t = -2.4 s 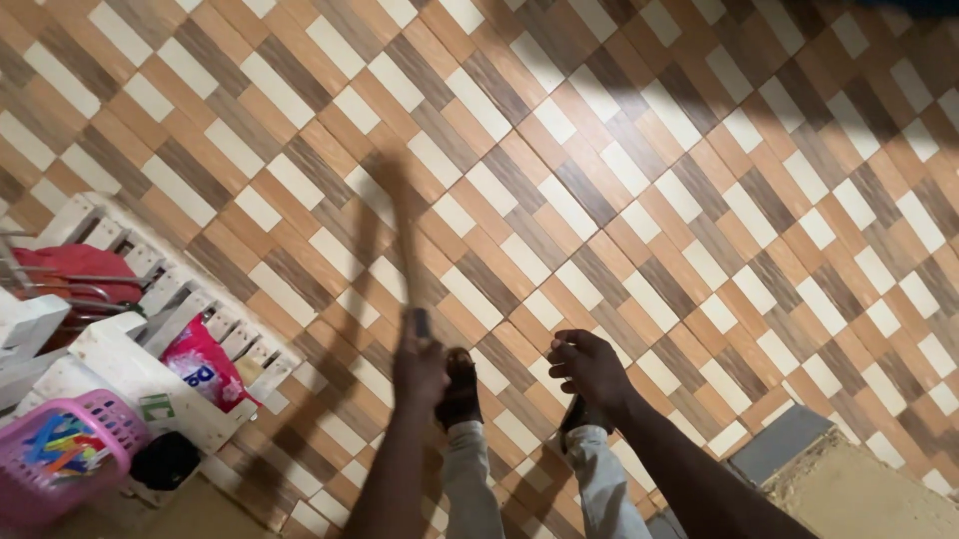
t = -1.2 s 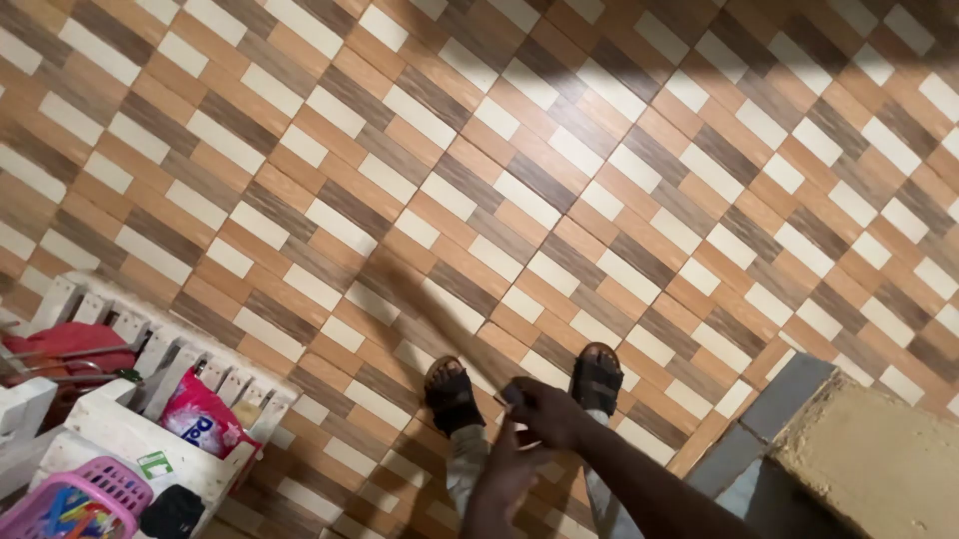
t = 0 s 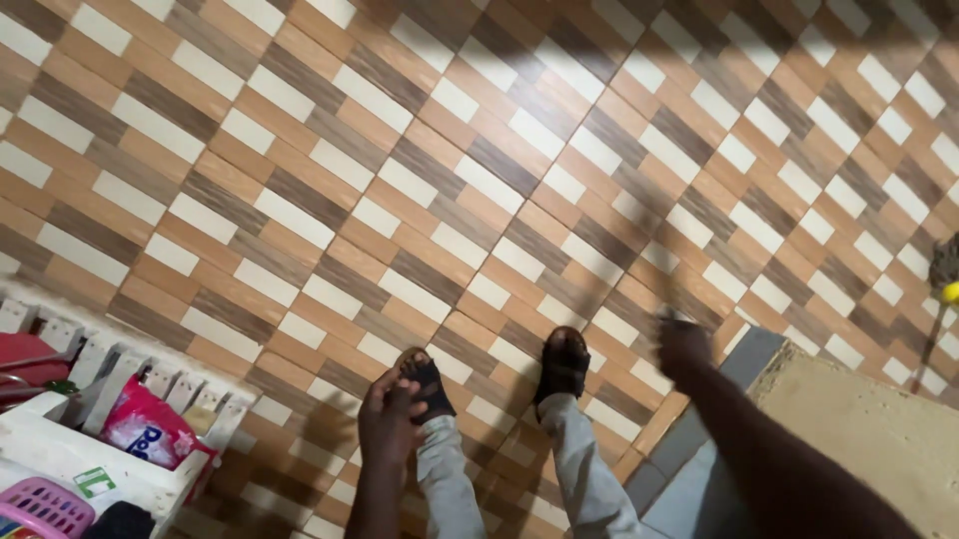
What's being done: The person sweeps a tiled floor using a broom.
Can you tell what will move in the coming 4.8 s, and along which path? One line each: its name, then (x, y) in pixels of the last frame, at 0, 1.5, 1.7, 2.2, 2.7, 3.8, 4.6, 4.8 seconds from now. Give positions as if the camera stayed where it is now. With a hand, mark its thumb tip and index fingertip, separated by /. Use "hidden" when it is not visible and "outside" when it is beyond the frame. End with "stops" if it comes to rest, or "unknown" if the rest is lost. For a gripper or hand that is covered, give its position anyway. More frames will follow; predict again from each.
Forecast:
short straw hand broom: (665, 269) (222, 351) (266, 299) (396, 225) (64, 296) (20, 245) (19, 197) (190, 190)
left hand: (405, 383)/(400, 373) (290, 432)/(272, 419) (299, 390)/(280, 379) (385, 324)/(363, 273) (179, 322)/(125, 307) (90, 346)/(33, 305) (123, 256)/(54, 231) (186, 281)/(176, 244)
right hand: (652, 336)/(648, 330) (421, 361)/(432, 337) (407, 348)/(422, 315) (464, 285)/(488, 266) (389, 293)/(411, 278) (304, 293)/(328, 282) (307, 291)/(328, 284) (313, 287)/(334, 282)

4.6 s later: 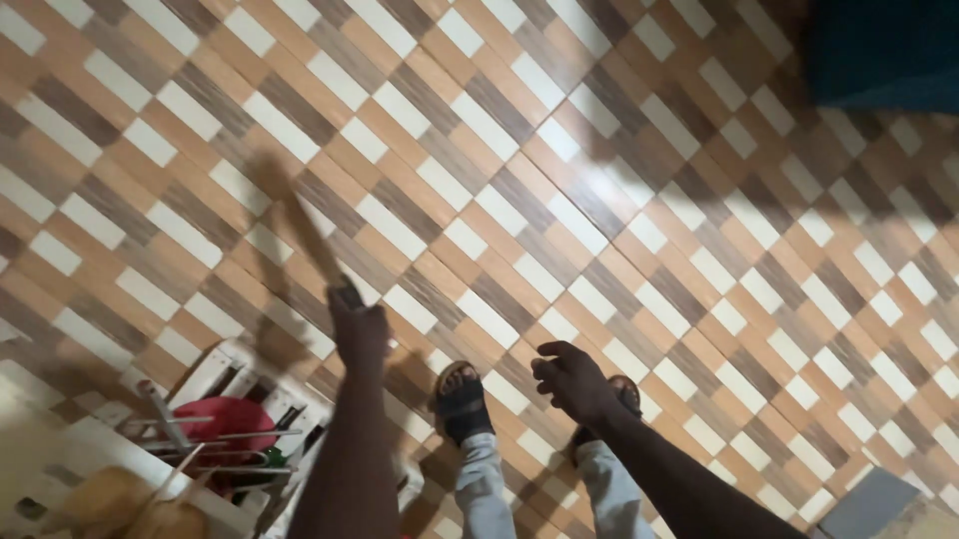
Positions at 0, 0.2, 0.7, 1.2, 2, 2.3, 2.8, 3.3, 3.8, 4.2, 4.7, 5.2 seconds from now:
short straw hand broom: (315, 244) (425, 250) (405, 203) (338, 254) (548, 298) (660, 284) (690, 317) (536, 319) (631, 297) (729, 301) (565, 325) (688, 325)
left hand: (372, 300)/(331, 273) (413, 328)/(402, 292) (408, 277)/(402, 272) (391, 315)/(382, 300) (403, 376)/(396, 366) (426, 353)/(421, 339) (455, 365)/(449, 352) (481, 362)/(477, 352) (490, 354)/(485, 344) (495, 350)/(489, 340) (518, 346)/(511, 334) (532, 351)/(522, 337)
right hand: (537, 363)/(540, 354) (545, 361)/(547, 354) (570, 370)/(572, 366) (552, 354)/(553, 349) (572, 366)/(572, 366) (616, 349)/(628, 344) (653, 361)/(656, 355) (574, 398)/(577, 378) (624, 379)/(629, 358) (708, 353)/(702, 340) (600, 396)/(600, 375) (694, 406)/(693, 387)

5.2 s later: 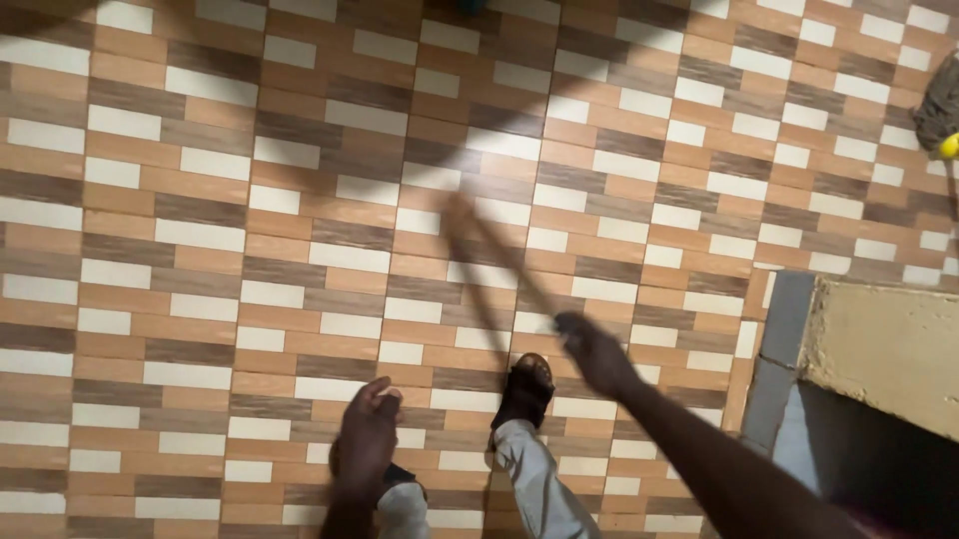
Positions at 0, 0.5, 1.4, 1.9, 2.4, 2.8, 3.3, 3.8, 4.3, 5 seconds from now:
short straw hand broom: (518, 269) (747, 202) (552, 240) (323, 326) (136, 444) (174, 404) (153, 399) (191, 333) outside (48, 506)
left hand: (395, 395)/(389, 383) (448, 358)/(449, 367) (528, 355)/(523, 355) (384, 362)/(390, 369) (204, 439)/(213, 442) (257, 438)/(233, 430) (236, 395)/(219, 405) (270, 386)/(253, 380) outside outside/(99, 532)
right hand: (565, 339)/(559, 319) (716, 264)/(712, 259) (605, 328)/(609, 305) (537, 359)/(535, 344) (447, 364)/(453, 351) (333, 368)/(349, 347) (346, 372)/(358, 368) (363, 347)/(367, 336) (213, 412)/(229, 389) (248, 428)/(257, 415)

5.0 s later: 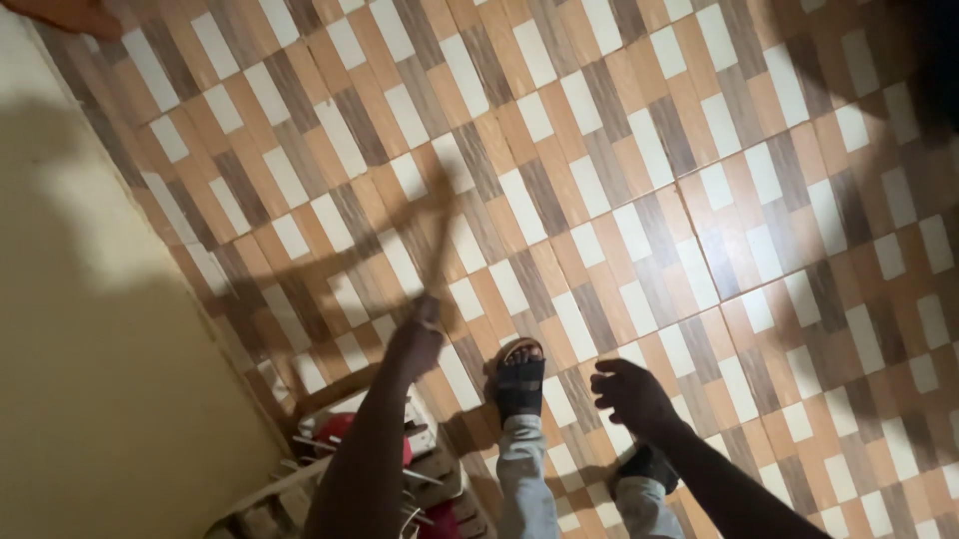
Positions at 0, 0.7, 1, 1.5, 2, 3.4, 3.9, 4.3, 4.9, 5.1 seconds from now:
short straw hand broom: (441, 247) (564, 258) (431, 258) (489, 208) (620, 290) (655, 339) (790, 438) outside (731, 445) outside
left hand: (436, 334)/(433, 290) (538, 338)/(537, 292) (507, 321)/(496, 306) (525, 296)/(498, 266) (591, 376)/(573, 336) (634, 347)/(618, 329) (670, 379)/(653, 357) (693, 405)/(669, 376) (698, 417)/(676, 391) (669, 409)/(652, 392)
right hand: (600, 378)/(593, 367) (581, 385)/(579, 375) (612, 394)/(607, 385) (622, 392)/(618, 382) (644, 392)/(640, 384) (678, 425)/(672, 422) (771, 502)/(764, 498) outside (735, 527)/(731, 522) outside

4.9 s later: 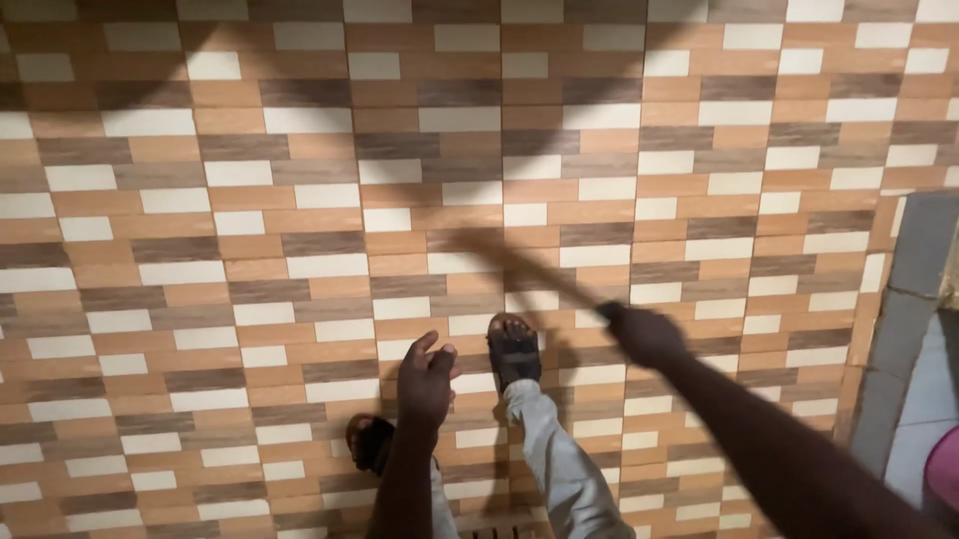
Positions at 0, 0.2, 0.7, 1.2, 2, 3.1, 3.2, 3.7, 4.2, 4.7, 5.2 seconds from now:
short straw hand broom: (545, 277) (761, 214) (226, 348) (137, 525) (269, 387) (162, 372) (276, 335) (241, 327) (319, 305) (582, 210) (240, 213)
left hand: (450, 346)/(435, 334) (440, 359)/(433, 349) (340, 402)/(334, 401) (206, 522)/(192, 518) (280, 499)/(255, 467) (231, 426)/(212, 409) (291, 422)/(264, 397) (255, 468)/(238, 450) (217, 414)/(211, 401) (226, 395)/(214, 380) (243, 402)/(231, 389)
right hand: (607, 329)/(612, 319) (697, 278)/(705, 281) (351, 477)/(342, 428) (366, 393)/(364, 373) (343, 450)/(349, 438) (322, 436)/(334, 421) (317, 418)/(336, 419) (315, 370)/(321, 350) (396, 360)/(404, 342) (549, 285)/(560, 279) (305, 275)/(296, 250)

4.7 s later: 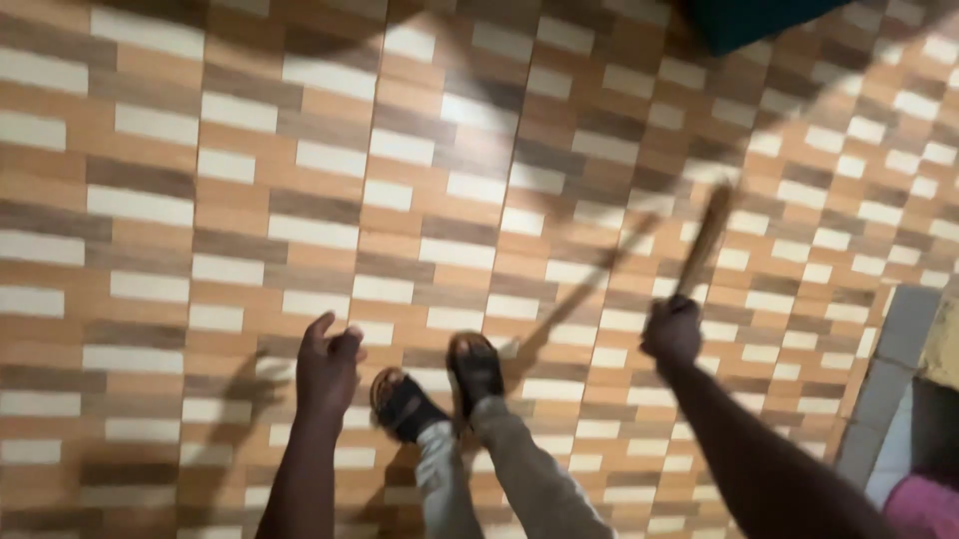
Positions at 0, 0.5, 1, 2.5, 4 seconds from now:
short straw hand broom: (701, 250) (411, 164) (476, 270) (575, 355) (471, 223)
left hand: (358, 330)/(334, 314) (375, 340)/(350, 327) (459, 324)/(435, 306) (517, 346)/(487, 319) (492, 286)/(480, 285)
right hand: (652, 309)/(657, 307) (450, 238)/(443, 214) (531, 354)/(525, 318) (628, 406)/(621, 394) (645, 389)/(618, 377)

